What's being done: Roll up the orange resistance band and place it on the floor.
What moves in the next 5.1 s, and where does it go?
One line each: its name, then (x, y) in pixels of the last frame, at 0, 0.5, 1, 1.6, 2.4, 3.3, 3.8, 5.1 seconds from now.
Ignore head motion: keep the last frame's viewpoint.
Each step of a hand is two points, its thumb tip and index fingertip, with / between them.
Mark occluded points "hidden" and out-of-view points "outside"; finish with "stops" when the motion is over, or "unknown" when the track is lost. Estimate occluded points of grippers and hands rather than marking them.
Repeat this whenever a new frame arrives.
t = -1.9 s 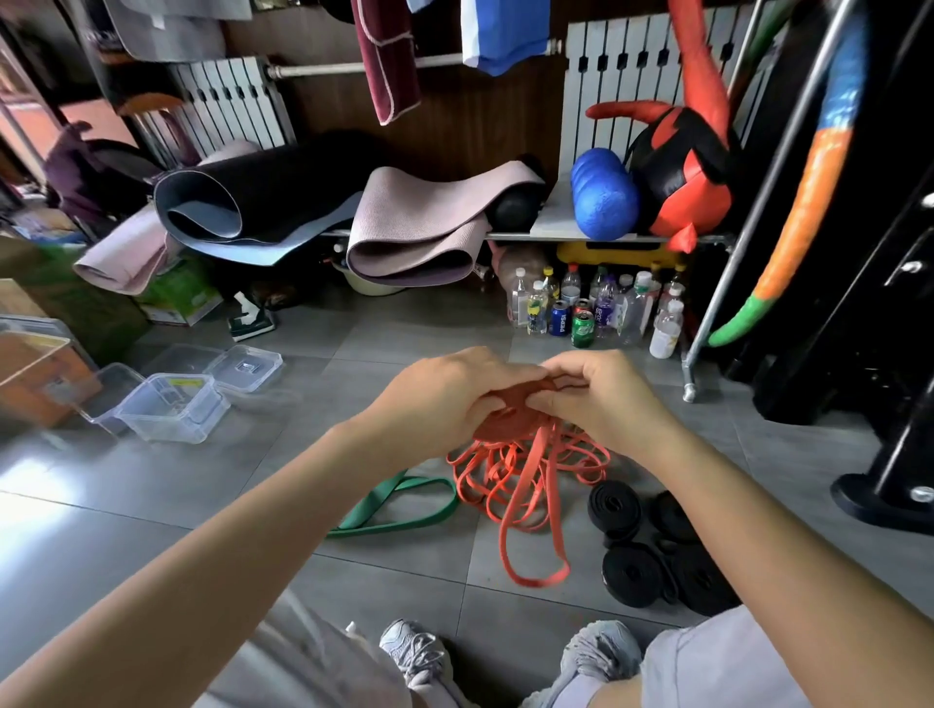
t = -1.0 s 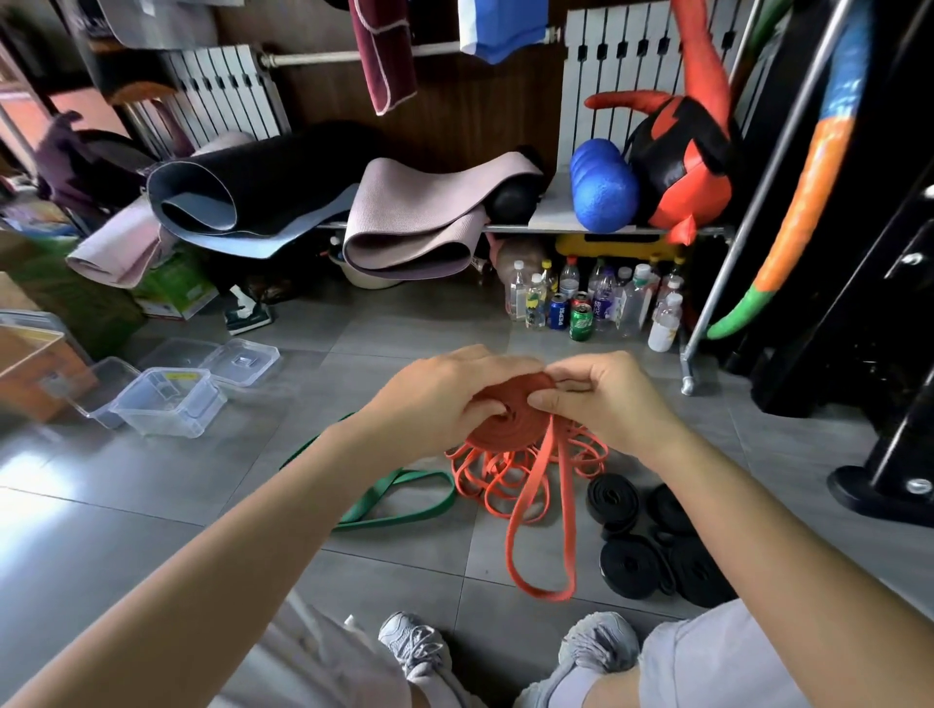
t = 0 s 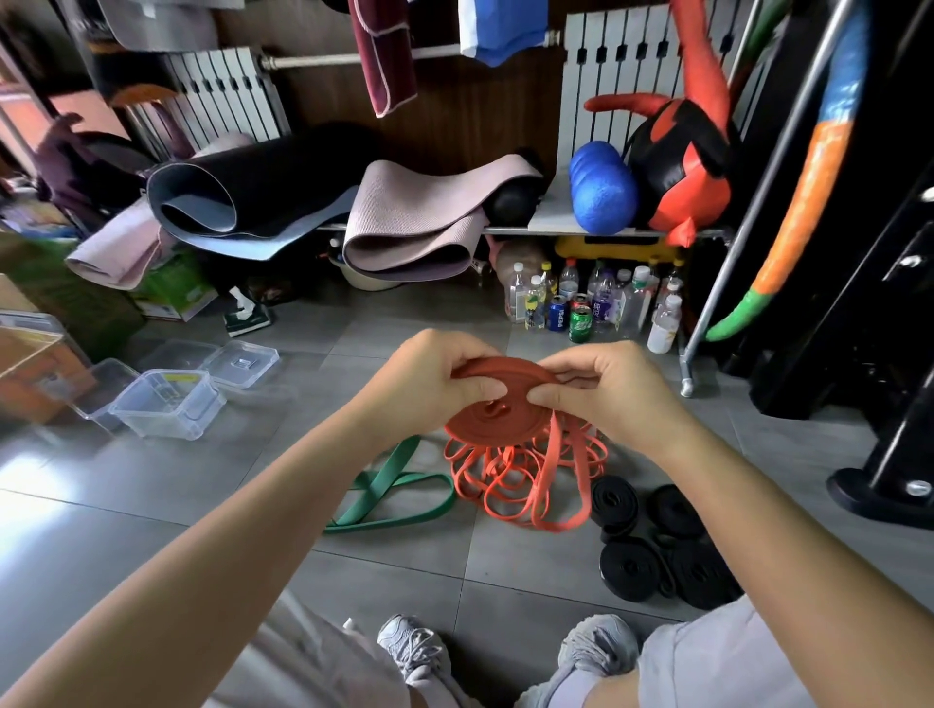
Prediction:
dull orange resistance band: (499, 401) (510, 387) (485, 380) (426, 376) (442, 393) (456, 404) (418, 381) (497, 421)
left hand: (500, 386)/(511, 371) (492, 375)/(492, 357) (472, 360)/(503, 315) (412, 356)/(436, 314) (434, 377)/(460, 337) (451, 382)/(484, 349) (408, 361)/(435, 325) (488, 402)/(508, 359)
right hand: (525, 397)/(520, 372) (547, 391)/(546, 369) (549, 465)/(548, 453) (582, 473)/(598, 479) (570, 491)/(587, 481) (539, 432)/(533, 440) (591, 459)/(585, 458) (525, 430)/(521, 408)

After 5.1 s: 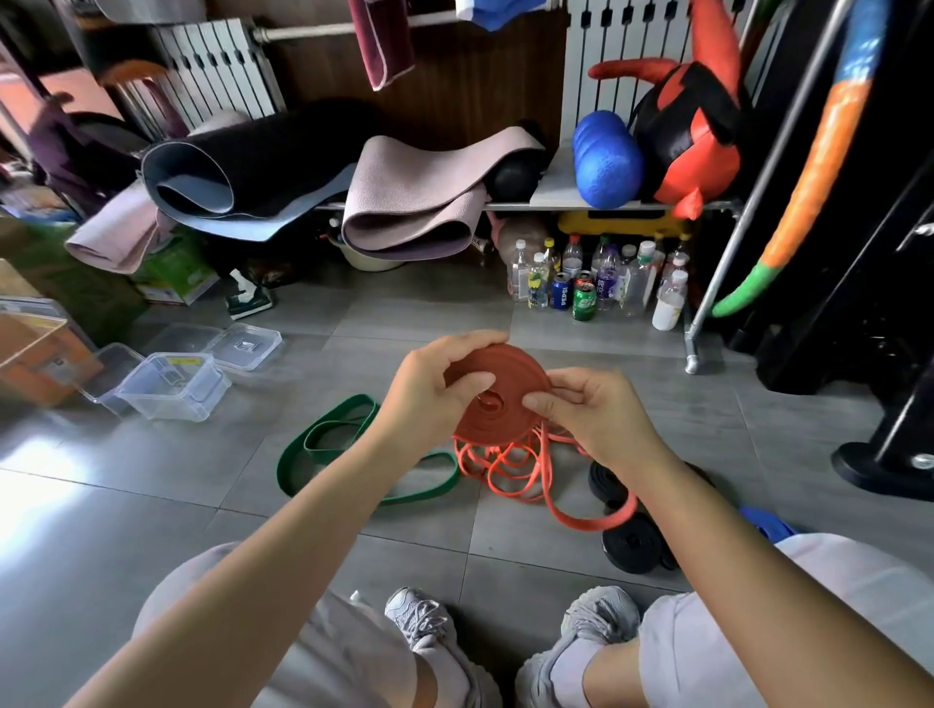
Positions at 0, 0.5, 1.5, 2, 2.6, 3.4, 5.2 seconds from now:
dull orange resistance band: (496, 396) (506, 485) (557, 484) (571, 475) (544, 514) (548, 500) (574, 534)
left hand: (486, 377)/(507, 333) (494, 461)/(504, 448) (538, 477)/(544, 449) (549, 462)/(556, 443) (530, 499)/(540, 476) (524, 486)/(526, 477) (549, 529)/(545, 518)
right hand: (524, 404)/(520, 382) (521, 475)/(517, 453) (587, 485)/(581, 462) (602, 488)/(607, 466) (569, 504)/(561, 477) (599, 492)/(583, 483) (603, 545)/(590, 573)

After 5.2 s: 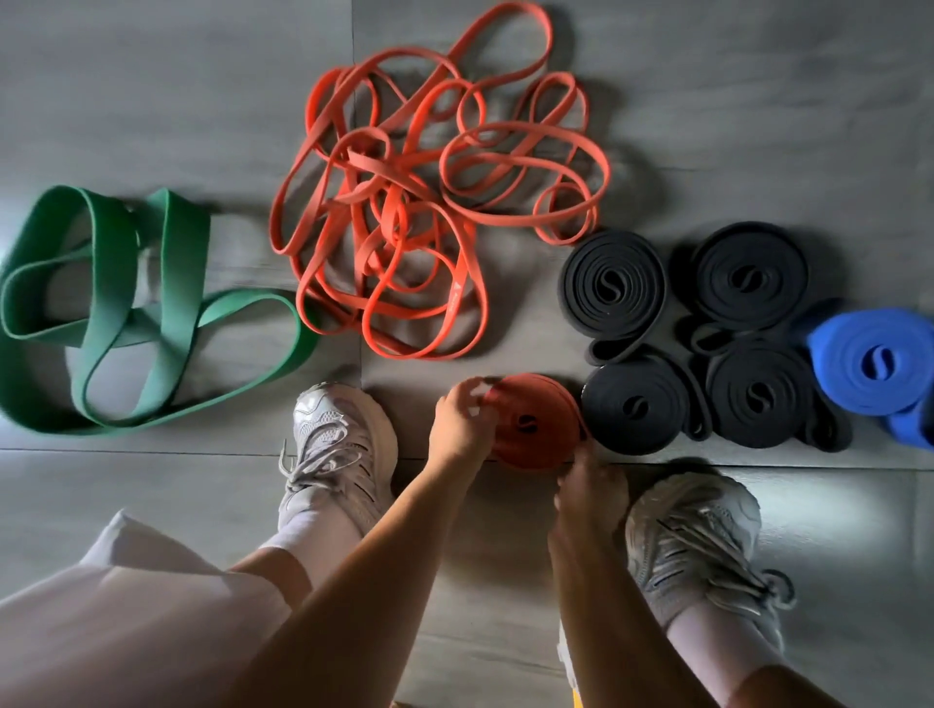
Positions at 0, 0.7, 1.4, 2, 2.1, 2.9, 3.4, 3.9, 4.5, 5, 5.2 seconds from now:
bright orange resistance band: (391, 219) (347, 233) hidden hidden hidden hidden hidden hidden hidden hidden hidden
thin orange resistance band: (423, 307) (419, 344) outside hidden hidden hidden hidden hidden hidden hidden hidden
left hand: (489, 407)/(483, 376) (334, 280)/(331, 261) unknown
right hand: (584, 431)/(560, 457) (441, 339)/(460, 336) unknown

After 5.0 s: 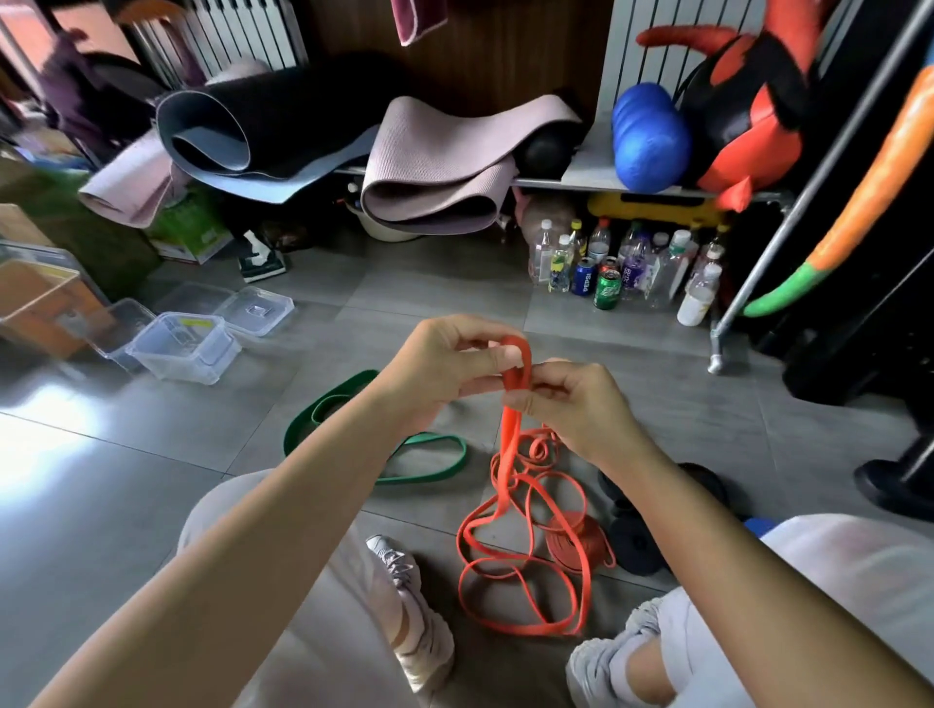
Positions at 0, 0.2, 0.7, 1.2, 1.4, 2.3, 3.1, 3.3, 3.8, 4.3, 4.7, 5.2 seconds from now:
bright orange resistance band: (514, 453) (531, 462) (522, 494) (543, 480) (537, 483) (544, 509) (544, 488) (546, 495) (542, 481) (548, 495) (545, 467) (547, 469)
left hand: (511, 357)/(521, 343) (503, 367)/(510, 352) (524, 473)/(522, 433) (527, 483)/(525, 464) (524, 488)/(535, 473) (533, 520)/(540, 495) (531, 491)/(544, 471) (534, 505)/(541, 470) (527, 483)/(537, 464) (533, 493)/(550, 479) (518, 462)/(529, 448) (543, 467)/(565, 457)
right hand: (498, 399)/(498, 385) (503, 406)/(503, 393) (527, 471)/(525, 468) (546, 500)/(531, 475) (537, 505)/(530, 485) (537, 523)/(535, 508) (553, 519)/(550, 488) (546, 517)/(545, 501) (547, 509)/(549, 488) (556, 507)/(543, 482) (558, 497)/(569, 470) (555, 491)/(552, 462)

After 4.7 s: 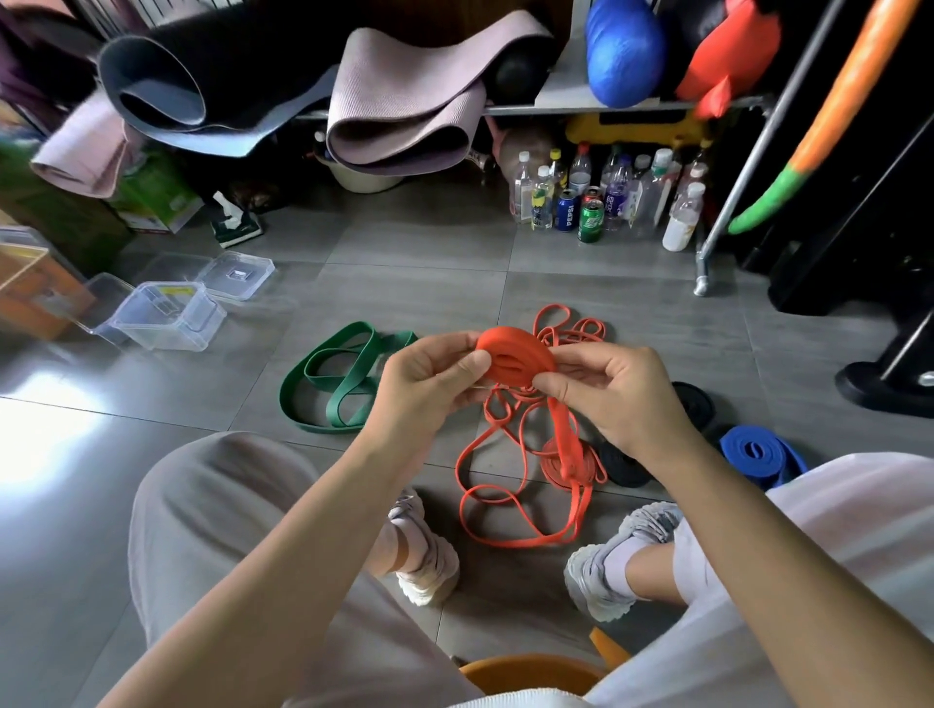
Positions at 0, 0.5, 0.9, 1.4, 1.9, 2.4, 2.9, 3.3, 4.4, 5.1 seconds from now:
bright orange resistance band: (514, 358) (517, 362) (522, 336) (521, 257) (537, 249) (523, 237) (523, 281) (523, 262) (523, 232) (519, 231)
left hand: (488, 358)/(497, 343) (513, 360)/(532, 347) (512, 341)/(516, 321) (511, 261)/(520, 240) (528, 255)/(528, 221) (503, 247)/(509, 219) (525, 275)/(529, 256) (514, 272)/(519, 242) (502, 240)/(503, 223) (504, 240)/(507, 189)
right hand: (527, 384)/(535, 354) (526, 382)/(522, 357) (528, 356)/(527, 325) (528, 271)/(525, 249) (546, 257)/(539, 244) (533, 249)/(531, 220) (527, 290)/(522, 278) (533, 285)/(527, 256) (540, 248)/(540, 228) (540, 244)/(540, 222)

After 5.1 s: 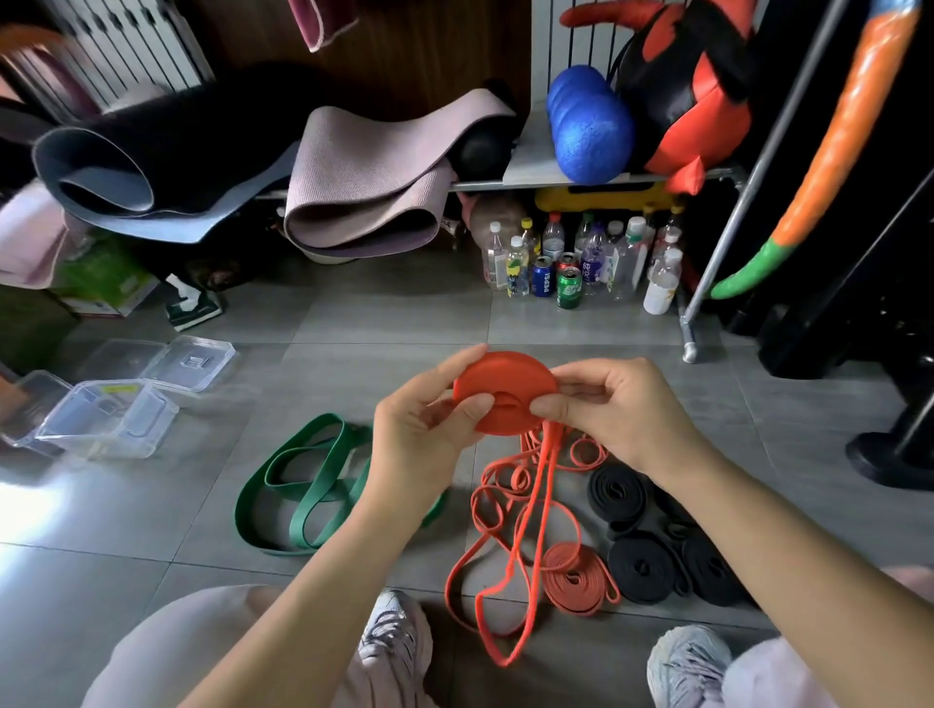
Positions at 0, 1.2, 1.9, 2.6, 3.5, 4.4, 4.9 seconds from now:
bright orange resistance band: (505, 393) (526, 379) (529, 355) (556, 394) (533, 390) (530, 395) (520, 387)
left hand: (487, 396)/(486, 345) (505, 389)/(513, 336) (502, 338)/(521, 300) (530, 384)/(565, 347) (499, 382)/(539, 336) (502, 379)/(534, 340) (512, 378)/(513, 331)
right hand: (533, 413)/(531, 381) (540, 383)/(533, 351) (549, 371)/(553, 336) (555, 385)/(551, 357) (542, 384)/(536, 352) (541, 391)/(535, 358) (554, 384)/(548, 358)

